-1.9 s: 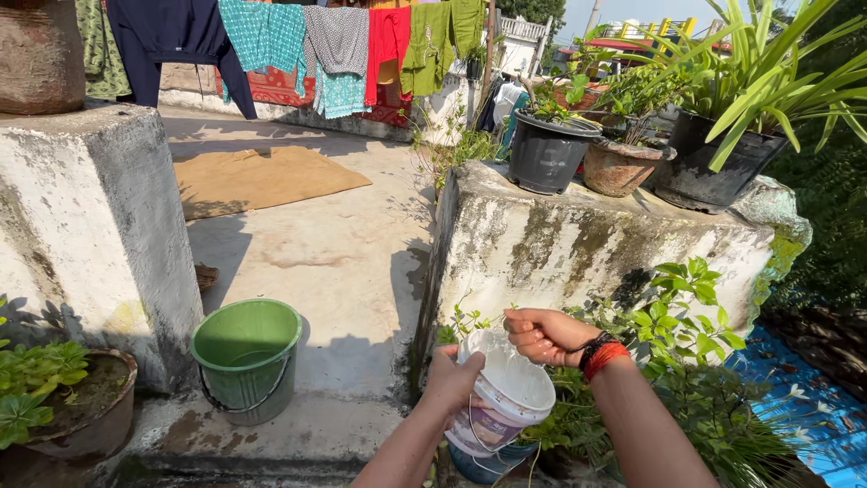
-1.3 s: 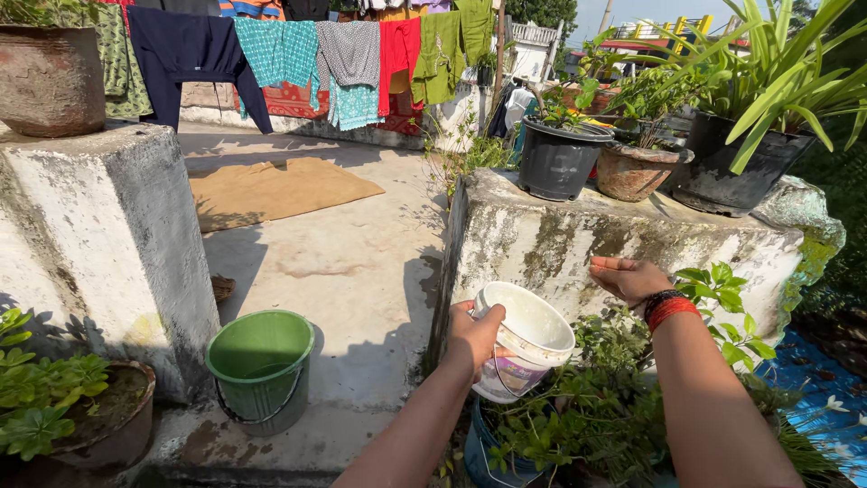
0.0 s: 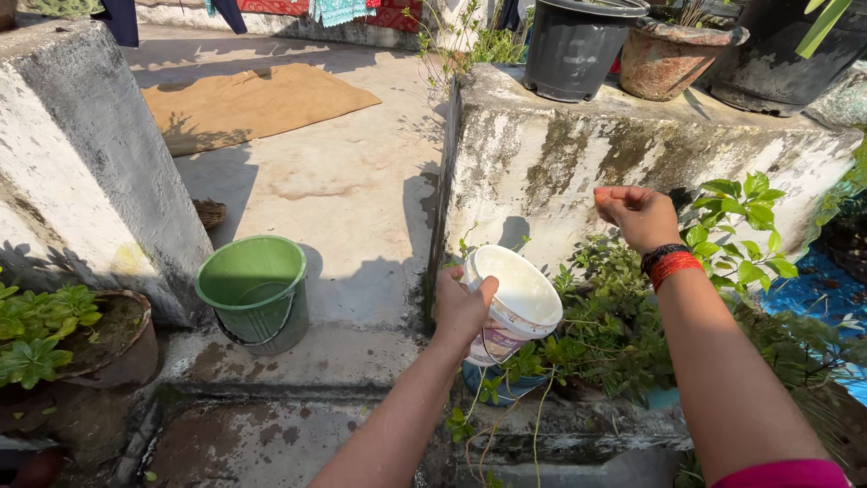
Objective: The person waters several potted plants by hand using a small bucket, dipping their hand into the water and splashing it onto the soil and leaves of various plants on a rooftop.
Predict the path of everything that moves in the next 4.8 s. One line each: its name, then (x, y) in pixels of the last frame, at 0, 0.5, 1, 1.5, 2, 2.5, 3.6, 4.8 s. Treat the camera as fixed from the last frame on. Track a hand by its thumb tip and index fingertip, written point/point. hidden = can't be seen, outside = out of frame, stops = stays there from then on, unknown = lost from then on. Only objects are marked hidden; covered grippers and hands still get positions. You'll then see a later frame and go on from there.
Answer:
small white plastic bucket: (509, 304) (548, 292) (502, 299) (496, 315) (530, 364) (531, 355) (613, 429) (592, 406)
left hand: (495, 284)/(464, 270) (542, 278)/(511, 256) (486, 279)/(458, 266) (483, 295)/(454, 281) (521, 339)/(496, 317) (514, 331)/(488, 308) (602, 403)/(575, 359) (578, 371)/(551, 339)
right hand: (609, 194)/(606, 189) (527, 292)/(530, 290) (622, 181)/(615, 193) (613, 218)/(607, 210) (508, 361)/(513, 355) (759, 234)/(760, 269) (582, 429)/(588, 420) (632, 378)/(625, 360)

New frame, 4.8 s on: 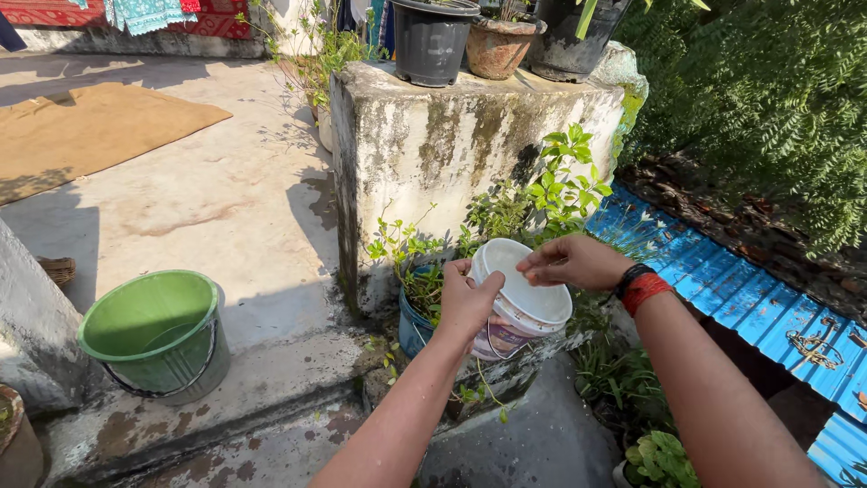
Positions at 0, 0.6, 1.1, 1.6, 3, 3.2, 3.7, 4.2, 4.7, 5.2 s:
small white plastic bucket: (516, 298) (460, 298) (438, 287) (466, 312) (429, 314) (424, 319) (393, 308) (431, 305) (398, 290) (388, 288)
left hand: (502, 274)/(475, 264) (446, 278)/(419, 269) (420, 267)/(393, 259) (449, 292)/(433, 275) (418, 299)/(394, 284) (397, 296)/(376, 292) (372, 291)/(346, 289) (416, 293)/(392, 279) (379, 272)/(356, 265) (365, 270)/(341, 267)
right hand: (536, 275)/(528, 267) (545, 185)/(538, 177) (521, 222)/(517, 207) (475, 333)/(460, 326) (417, 335)/(408, 334) (455, 258)/(451, 257) (519, 158)/(515, 150) (426, 307)/(423, 299) (479, 167)/(495, 190) (510, 163)/(504, 149)

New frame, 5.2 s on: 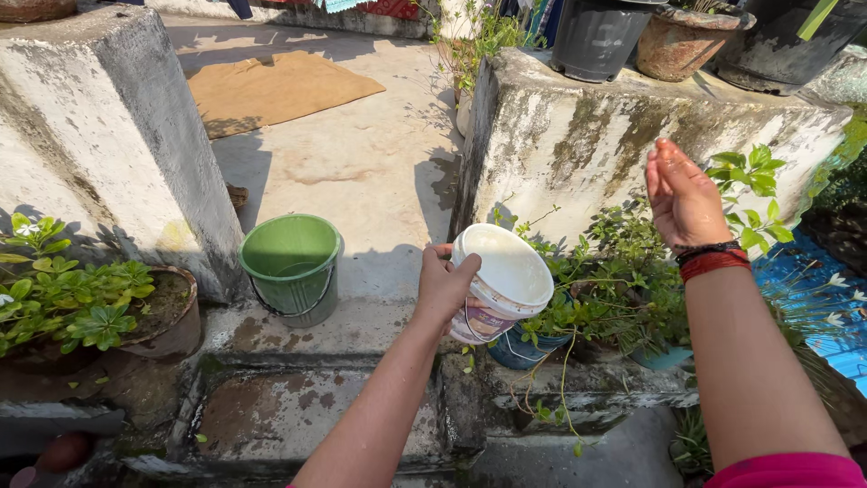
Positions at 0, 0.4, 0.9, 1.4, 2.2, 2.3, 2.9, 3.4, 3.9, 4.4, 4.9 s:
small white plastic bucket: (497, 282) (533, 302) (515, 302) (500, 294) (461, 354) (458, 367) (470, 418) (466, 414) (471, 405) (461, 389) (461, 389)
left hand: (479, 258)/(455, 249) (516, 281)/(491, 265) (499, 278)/(475, 265) (483, 273)/(459, 262) (447, 363)/(421, 355) (440, 379)/(416, 370) (451, 440)/(434, 425) (450, 438)/(432, 425) (456, 424)/(438, 411) (506, 370)/(504, 356) (512, 372)/(515, 371)
right hand: (678, 171)/(674, 154) (531, 296)/(527, 290) (653, 182)/(663, 210) (711, 164)/(704, 152) (540, 358)/(545, 347) (534, 369)/(539, 357) (532, 370)/(536, 363) (531, 377)/(534, 369) stops

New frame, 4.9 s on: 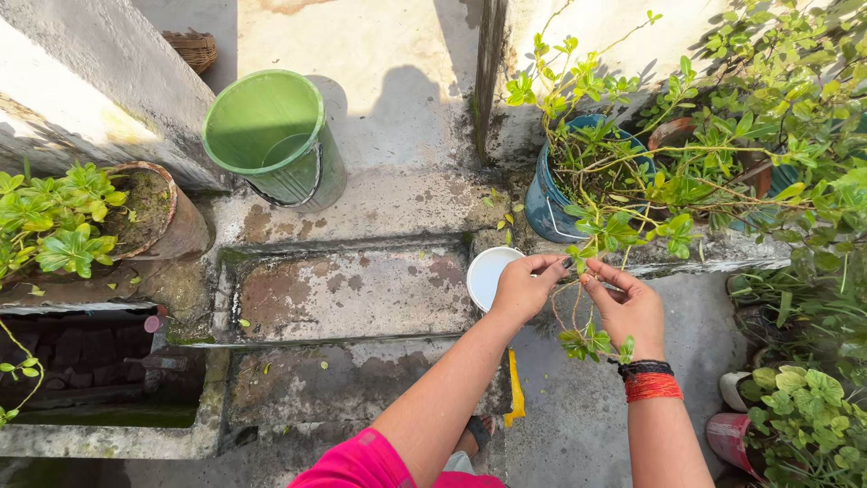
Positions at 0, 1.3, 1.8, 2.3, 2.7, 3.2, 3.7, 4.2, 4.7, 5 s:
left hand: (562, 267)/(566, 263) (559, 263)/(562, 255) (560, 265)/(566, 257) (560, 263)/(564, 257) (547, 259)/(550, 252) (633, 243)/(636, 209) (593, 260)/(599, 241) (589, 275)/(591, 250) (608, 262)/(613, 233) (652, 285)/(655, 248)
right hand: (585, 281)/(589, 264) (647, 259)/(658, 245) (589, 256)/(575, 246) (593, 256)/(587, 248) (668, 263)/(655, 265) (662, 250)/(678, 219) (627, 268)/(628, 240) (616, 256)/(625, 248) (635, 274)/(651, 238) (641, 276)/(653, 253)

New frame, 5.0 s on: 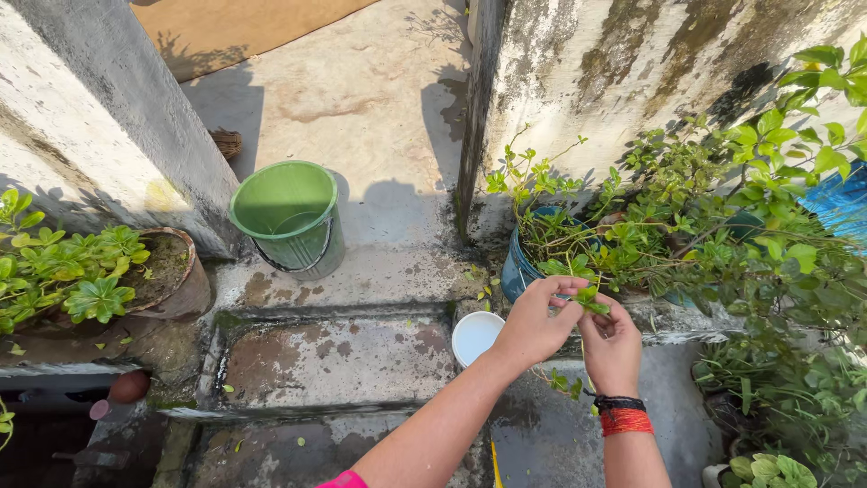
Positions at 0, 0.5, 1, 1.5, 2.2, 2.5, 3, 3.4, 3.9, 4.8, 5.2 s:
left hand: (577, 307)/(580, 283) (578, 325)/(578, 306) (592, 330)/(586, 314) (579, 317)/(575, 307) (636, 364)/(640, 333) (627, 378)/(630, 341) (699, 402)/(698, 356) (712, 384)/(711, 345) (715, 365)/(717, 334) (766, 336)/(763, 311) (811, 365)/(795, 343)
right hand: (582, 313)/(590, 296) (593, 335)/(596, 312) (612, 330)/(607, 312) (623, 344)/(622, 326) (670, 362)/(674, 339) (766, 371)/(780, 364) (831, 347)/outside outside (855, 322)/(829, 305) (783, 363)/(789, 355) (742, 363)/(745, 353)

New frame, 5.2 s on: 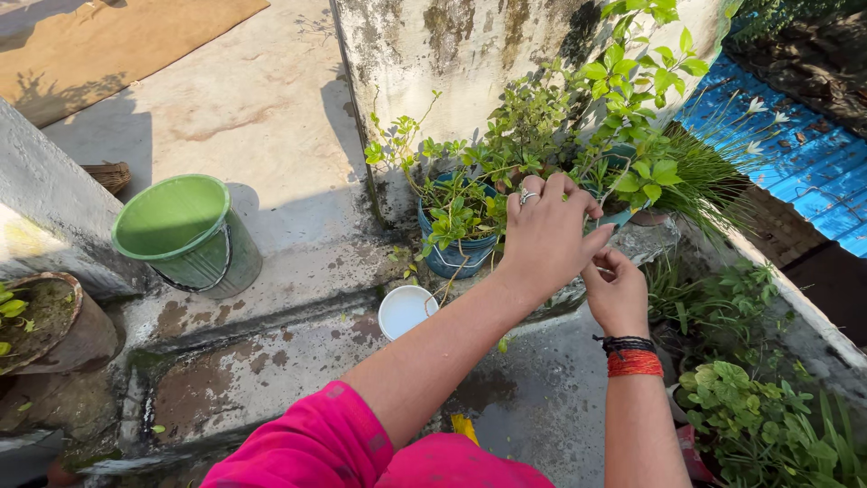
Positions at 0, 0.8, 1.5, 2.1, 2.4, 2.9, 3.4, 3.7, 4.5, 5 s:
small white plastic bucket: (406, 313) (406, 313) (406, 313) (406, 313) (406, 313) (406, 313) (406, 313) (406, 313) (425, 336) (467, 355)
left hand: (596, 234)/(583, 218) (555, 258)/(557, 232) (560, 245)/(546, 231) (557, 229)/(564, 210) (550, 229)/(557, 196) (514, 238)/(519, 218) (366, 300)/(367, 293) (373, 337)/(367, 325) (406, 353)/(386, 352) (442, 350)/(426, 344)
right hand: (581, 258)/(586, 250) (575, 263)/(579, 254) (573, 248)/(568, 236) (592, 229)/(589, 218) (611, 241)/(610, 228) (628, 260)/(623, 252) (461, 306)/(454, 307) (426, 327)/(425, 324) (465, 343)/(464, 337) (476, 366)/(472, 359)

